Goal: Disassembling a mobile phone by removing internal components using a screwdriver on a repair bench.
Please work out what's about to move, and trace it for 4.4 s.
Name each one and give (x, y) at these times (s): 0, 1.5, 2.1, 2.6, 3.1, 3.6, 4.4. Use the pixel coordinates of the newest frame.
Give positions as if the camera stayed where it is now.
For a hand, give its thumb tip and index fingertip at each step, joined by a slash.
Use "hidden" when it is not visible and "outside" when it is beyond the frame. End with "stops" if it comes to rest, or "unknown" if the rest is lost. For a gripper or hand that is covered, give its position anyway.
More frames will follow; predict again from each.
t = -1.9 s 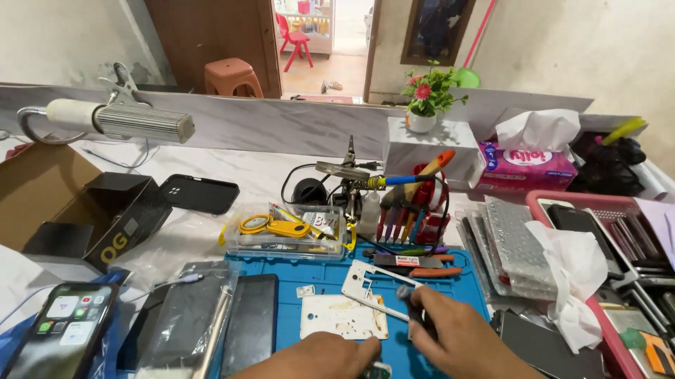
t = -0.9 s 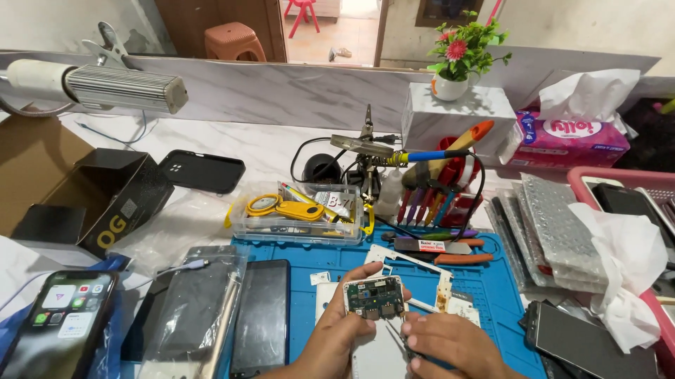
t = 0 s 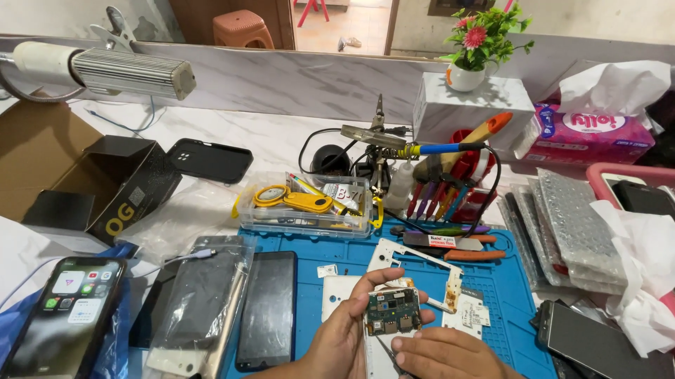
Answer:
opened white phone with exposed circuit board: (393, 340) (362, 315) (373, 321) (375, 320) (402, 309) (401, 302) (402, 301)
black precision screwdriver: (399, 366) (451, 299) (443, 314) (440, 315) (439, 321) (434, 310) (441, 314)
left hand: (366, 287)/(400, 273) (320, 253)/(382, 246) (340, 278)/(399, 262) (345, 280)/(399, 262) (397, 325)/(409, 270) (395, 311)/(407, 268) (397, 307)/(406, 268)
right hand: outside/(400, 354) (448, 296)/(452, 261) (433, 322)/(427, 290) (430, 322)/(425, 289) (439, 303)/(408, 319) (447, 302)/(421, 319) (437, 310)/(423, 308)

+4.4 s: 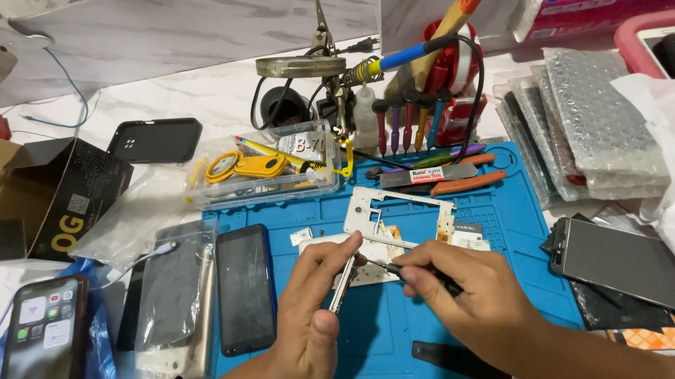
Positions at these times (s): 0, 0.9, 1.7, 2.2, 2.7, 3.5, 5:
opened white phone with exposed circuit board: (342, 287) (337, 288) (335, 288) (335, 291) (336, 292) (332, 300) (341, 301)
black precision screwdriver: (416, 274) (399, 272) (399, 273) (403, 274) (399, 273) (431, 289) (383, 326)
left hand: (321, 309)/(355, 235) (312, 308)/(354, 235) (311, 304)/(353, 234) (307, 306)/(356, 238) (307, 306)/(355, 237) (279, 267)/(353, 227) (294, 288)/(369, 234)
right hand: (409, 271)/(395, 269) (404, 266)/(380, 283) (411, 275)/(393, 261) (411, 266)/(408, 298) (408, 279)/(397, 263) (401, 297)/(395, 291) (388, 343)/(375, 312)

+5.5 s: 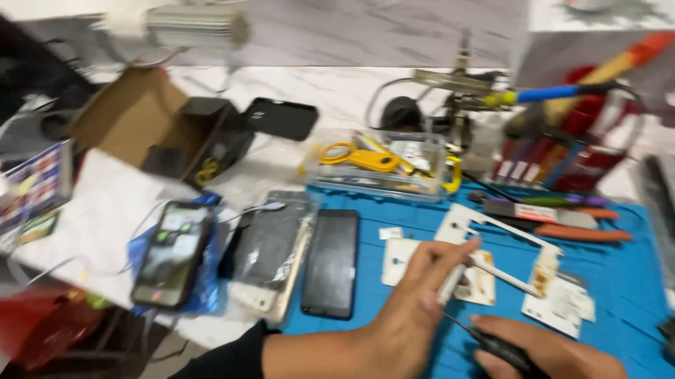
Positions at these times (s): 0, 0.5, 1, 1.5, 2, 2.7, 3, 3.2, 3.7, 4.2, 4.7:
opened white phone with exposed circuit board: (451, 285) (426, 288) (424, 281) (439, 274) (442, 272) (439, 271) stops
black precision screwdriver: (501, 348) (510, 329) (498, 324) (469, 323) (486, 331) (470, 323) (480, 330) stops
left hand: (425, 297)/(477, 241) (419, 299)/(453, 233) (421, 299)/(444, 229) (424, 277)/(454, 223) (426, 278)/(453, 222) (424, 275)/(450, 221) (417, 272)/(447, 221) stops
right hand: (465, 339)/(459, 318) (488, 342)/(494, 335) (481, 331)/(483, 326) (488, 318)/(452, 307) (465, 338)/(475, 271) (486, 316)/(466, 283) (467, 332)/(463, 297) (475, 328)/(456, 294) stops

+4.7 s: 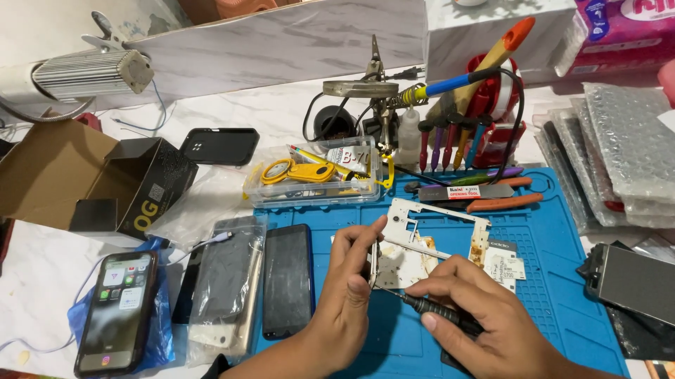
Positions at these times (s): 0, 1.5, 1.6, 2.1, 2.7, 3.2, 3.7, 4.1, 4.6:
opened white phone with exposed circuit board: (373, 267) (373, 268) (373, 268) (377, 268) (375, 269) (358, 290) (361, 297) (369, 302) (375, 308)
black precision screwdriver: (432, 308) (434, 310) (434, 310) (440, 311) (439, 312) (444, 265) (444, 293) (444, 316) (444, 345)
left hand: (353, 274)/(383, 217) (351, 272)/(383, 217) (351, 272)/(383, 217) (357, 274)/(386, 218) (356, 275)/(384, 218) (320, 253)/(374, 217) (315, 234)/(376, 219) (321, 236)/(385, 225) (322, 240)/(400, 239)
right hand: (427, 311)/(405, 286) (427, 313)/(406, 290) (428, 314)/(406, 289) (423, 315)/(410, 283) (423, 321)/(419, 274) (441, 277)/(422, 243) (437, 269)/(442, 263) (432, 267)/(437, 252) (436, 289)/(434, 280)

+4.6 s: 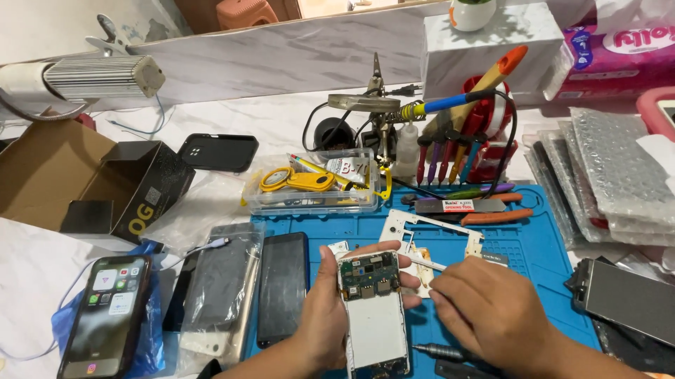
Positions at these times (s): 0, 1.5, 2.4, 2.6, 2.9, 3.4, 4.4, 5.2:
opened white phone with exposed circuit board: (374, 315) (396, 336) (397, 337) (399, 338) (406, 345) (406, 347) (417, 354) (405, 342)
left hand: (324, 247)/(398, 247) (359, 264)/(430, 279) (354, 277)/(428, 284) (361, 278)/(427, 282) (380, 281)/(434, 298) (380, 282)/(432, 292) (401, 303)/(445, 303) (399, 294)/(416, 289)
right hand: (433, 297)/(431, 288) (411, 335)/(427, 288) (413, 339)/(429, 289) (416, 354)/(426, 291) (433, 313)/(427, 298) (422, 328)/(420, 308) (417, 319)/(423, 304) (411, 333)/(413, 303)

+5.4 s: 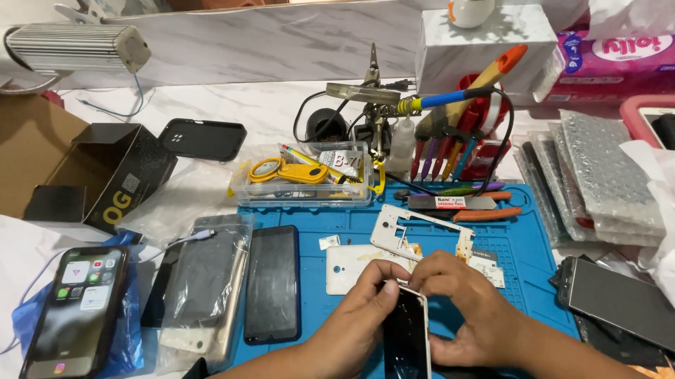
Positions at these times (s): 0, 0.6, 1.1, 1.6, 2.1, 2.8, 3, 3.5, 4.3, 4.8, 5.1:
opened white phone with exposed circuit board: (406, 336) (400, 323) (399, 324) (402, 327) (394, 321) (398, 324) (395, 322) (397, 325) stops
left hand: (395, 280)/(409, 278) (399, 306)/(411, 253) (399, 294)/(409, 245) (376, 283)/(413, 250) (368, 271)/(410, 250) (372, 274)/(415, 258) (367, 270)/(410, 257) (370, 274)/(413, 258) (367, 292)/(412, 263) (375, 295)/(417, 268) (377, 289)/(417, 264)
right hand: (410, 328)/(416, 296) (411, 310)/(422, 290) (406, 324)/(428, 295) (408, 331)/(436, 299) (410, 321)/(430, 275) (409, 326)/(430, 285) (412, 330)/(428, 274) (414, 326)/(429, 292) (409, 323)/(436, 276) (411, 316)/(428, 277) (418, 317)/(428, 310)

